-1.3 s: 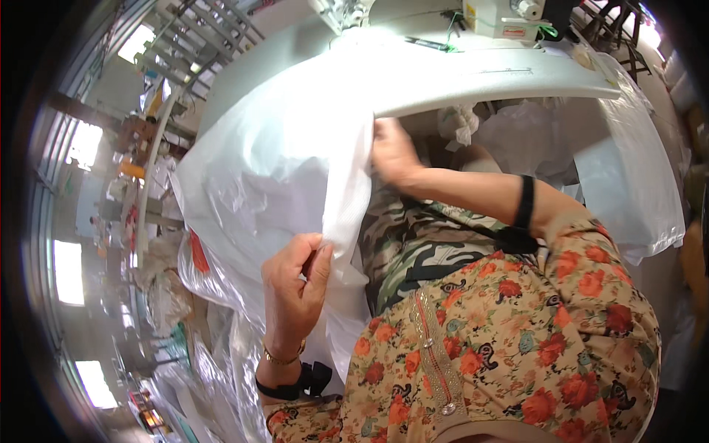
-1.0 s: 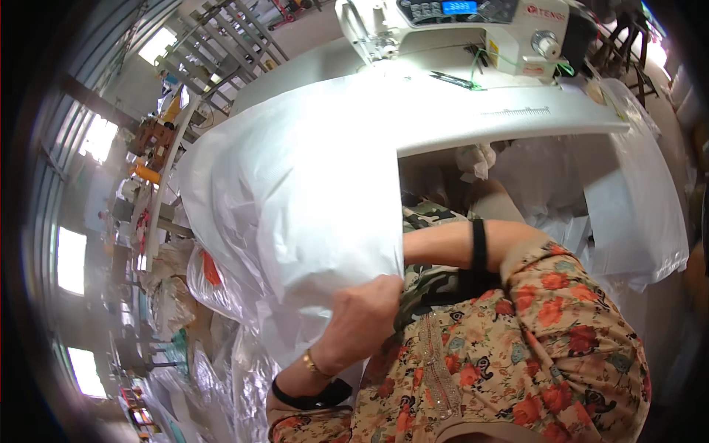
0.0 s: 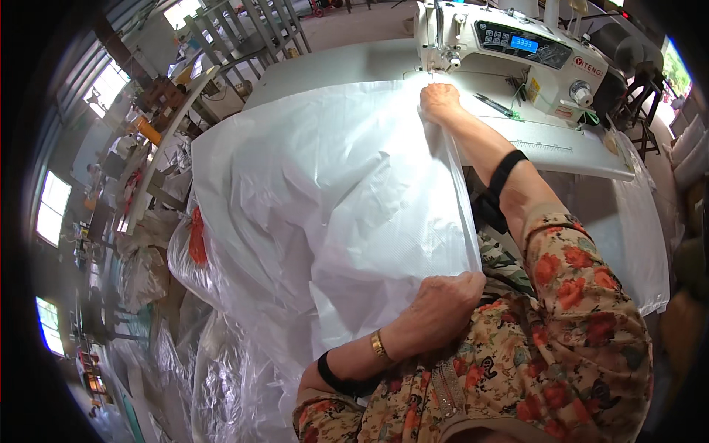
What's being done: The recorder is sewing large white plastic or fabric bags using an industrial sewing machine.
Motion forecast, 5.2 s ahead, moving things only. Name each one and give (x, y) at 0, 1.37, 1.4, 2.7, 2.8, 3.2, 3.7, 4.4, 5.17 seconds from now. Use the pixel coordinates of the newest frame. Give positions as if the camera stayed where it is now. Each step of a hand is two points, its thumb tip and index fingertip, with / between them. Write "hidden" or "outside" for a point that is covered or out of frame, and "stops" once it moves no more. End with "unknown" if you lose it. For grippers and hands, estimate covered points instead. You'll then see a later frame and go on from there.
large white plastic bag: (332, 199) (331, 188) (332, 187) (331, 178) (331, 171) (331, 181) (330, 192) (350, 224) (351, 243)
left hand: (468, 295)/(465, 294) (461, 234)/(456, 232) (461, 236)/(456, 233) (424, 245)/(418, 240) (409, 254)/(407, 250) (362, 246)/(369, 233) (377, 262)/(368, 260) (364, 280)/(356, 280) (298, 279)/(293, 277)
right hand: (431, 108)/(430, 104) (446, 132)/(445, 127) (446, 137)/(445, 130) (443, 198)/(447, 186) (430, 235)/(431, 219) (407, 259)/(395, 254) (415, 275)/(406, 277) (495, 279)/(502, 281) (407, 323)/(414, 315)

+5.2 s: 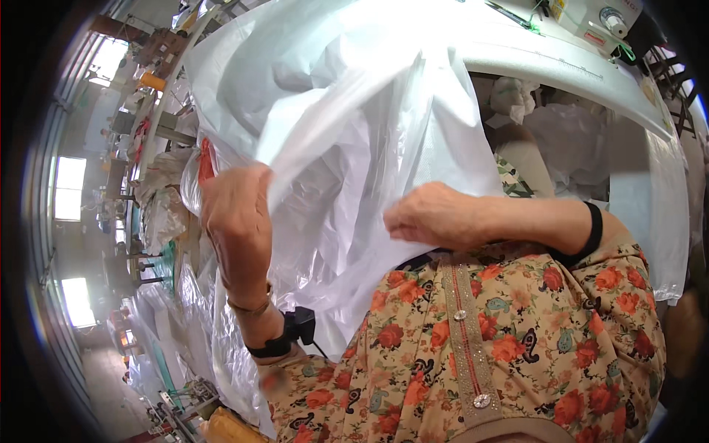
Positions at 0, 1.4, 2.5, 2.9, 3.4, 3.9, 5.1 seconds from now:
large white plastic bag: (332, 138) (351, 129) (341, 116) (334, 89) (320, 81) (328, 110) (330, 84)
left hand: (266, 174)/(262, 172) (409, 198)/(412, 191) (430, 186)/(428, 188) (364, 173)/(363, 179) (401, 192)/(394, 197) (435, 201)/(428, 212) (461, 200)/(447, 203)
right hand: (398, 236)/(407, 229) (413, 232)/(421, 220) (431, 236)/(437, 227) (451, 104)/(448, 99) (387, 171)/(373, 164) (449, 10)/(459, 6) (456, 28)/(459, 26)

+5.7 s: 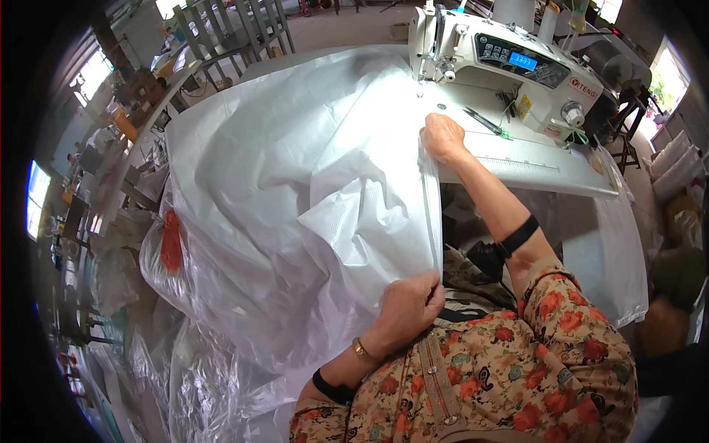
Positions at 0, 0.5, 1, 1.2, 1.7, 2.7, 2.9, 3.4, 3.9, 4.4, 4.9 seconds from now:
large white plastic bag: (308, 199) (318, 181) (306, 174) (306, 178) (305, 175) (303, 173) (303, 174) (311, 197) (327, 186) stops
left hand: (440, 284)/(430, 290) (440, 287)/(431, 288) (432, 233)/(422, 238) (437, 223)/(427, 231) (436, 223)/(428, 226) (396, 193)/(410, 166) (375, 182)/(377, 168) (401, 218)/(393, 195) (397, 208)/(396, 206) (405, 230)/(403, 232) (406, 216)/(406, 226)
right hand: (427, 131)/(431, 135) (418, 159)/(423, 158) (408, 124)/(412, 125) (420, 130)/(426, 131) (423, 153)/(425, 151) (403, 234)/(403, 221) (401, 248)/(393, 244) (443, 260)/(446, 250) (393, 227)/(391, 232) (409, 261)/(418, 273) (397, 274)/(403, 275)

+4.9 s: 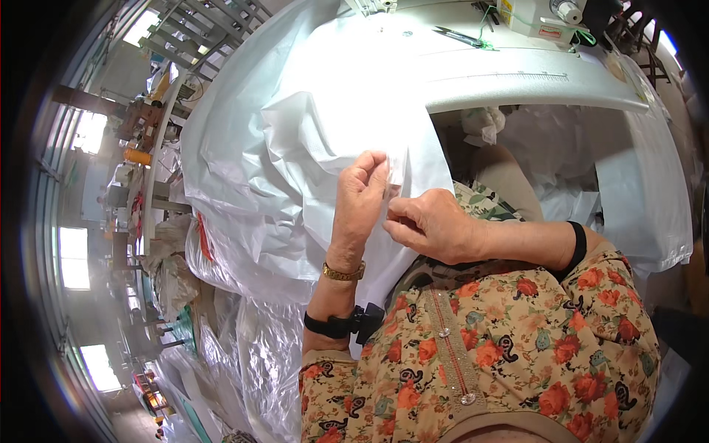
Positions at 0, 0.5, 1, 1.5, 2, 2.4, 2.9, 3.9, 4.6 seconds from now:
large white plastic bag: (301, 155) (301, 155) (296, 148) (310, 144) (284, 147) (285, 154) (285, 164) (293, 168) (289, 161)
left hand: (391, 160)/(394, 171) (400, 166)/(390, 177) (399, 170)/(399, 176) (336, 112)/(322, 118) (394, 185)/(390, 188) (413, 191)/(414, 193) (409, 174)/(405, 187) (437, 168)/(433, 177) (425, 149)/(419, 156)
right hand: (391, 226)/(402, 225) (442, 171)/(454, 164) (408, 215)/(414, 207) (321, 130)/(313, 128) (396, 216)/(394, 210) (345, 125)/(340, 100) (411, 46)/(416, 49) (402, 55)/(404, 57) (388, 66)/(391, 63)

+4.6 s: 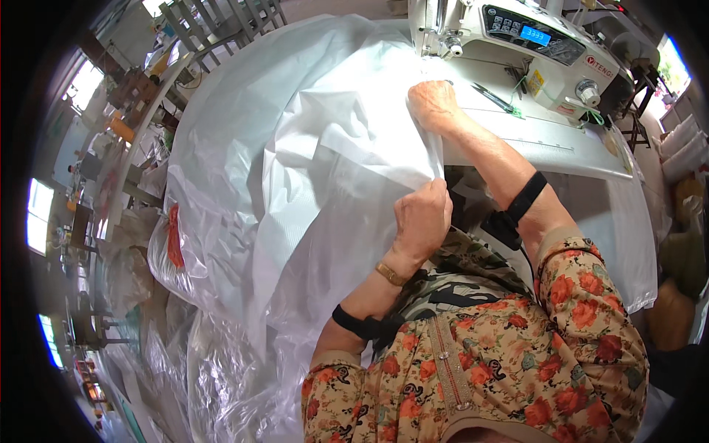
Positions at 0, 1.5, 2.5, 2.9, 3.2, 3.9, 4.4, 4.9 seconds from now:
left hand: (448, 194)/(440, 199) (401, 124)/(407, 122) (387, 104)/(394, 100) (403, 109)/(420, 106) (406, 110)/(423, 108) (412, 118)/(427, 117) (414, 123)/(428, 121) (408, 128)/(420, 121)
right hand: (417, 107)/(420, 105) (425, 121)/(431, 119) (428, 105)/(432, 101) (429, 101)/(436, 104) (432, 98)/(437, 105) (436, 104)/(438, 116) (428, 108)/(436, 112) (432, 114)/(438, 109)

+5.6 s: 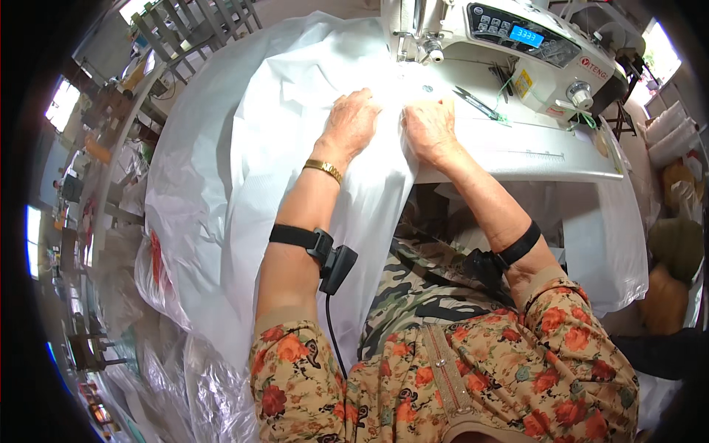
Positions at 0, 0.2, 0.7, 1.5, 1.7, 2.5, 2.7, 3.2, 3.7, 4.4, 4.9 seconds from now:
large white plastic bag: (271, 183) (268, 183) (265, 180) (290, 174) (287, 175) (273, 190) (272, 226) (281, 234) (275, 246) (275, 241) (290, 243)
left hand: (373, 114)/(376, 109) (367, 101)/(370, 97) (366, 94)/(372, 88) (341, 63)/(362, 54) (208, 75)/(211, 72) (218, 241)/(221, 240) (261, 320)/(260, 323) (214, 311)/(201, 290) (287, 287)/(265, 263) (244, 248)/(234, 228) (214, 298)/(221, 272)
right hand: (409, 119)/(408, 121) (399, 111)/(406, 121) (396, 115)/(402, 108) (401, 115)/(406, 108) (402, 119)/(406, 111) (413, 115)/(413, 106) (408, 113)/(404, 105) (335, 245)/(325, 202) (383, 264)/(370, 253) (427, 318)/(409, 315) (435, 322)/(431, 315)

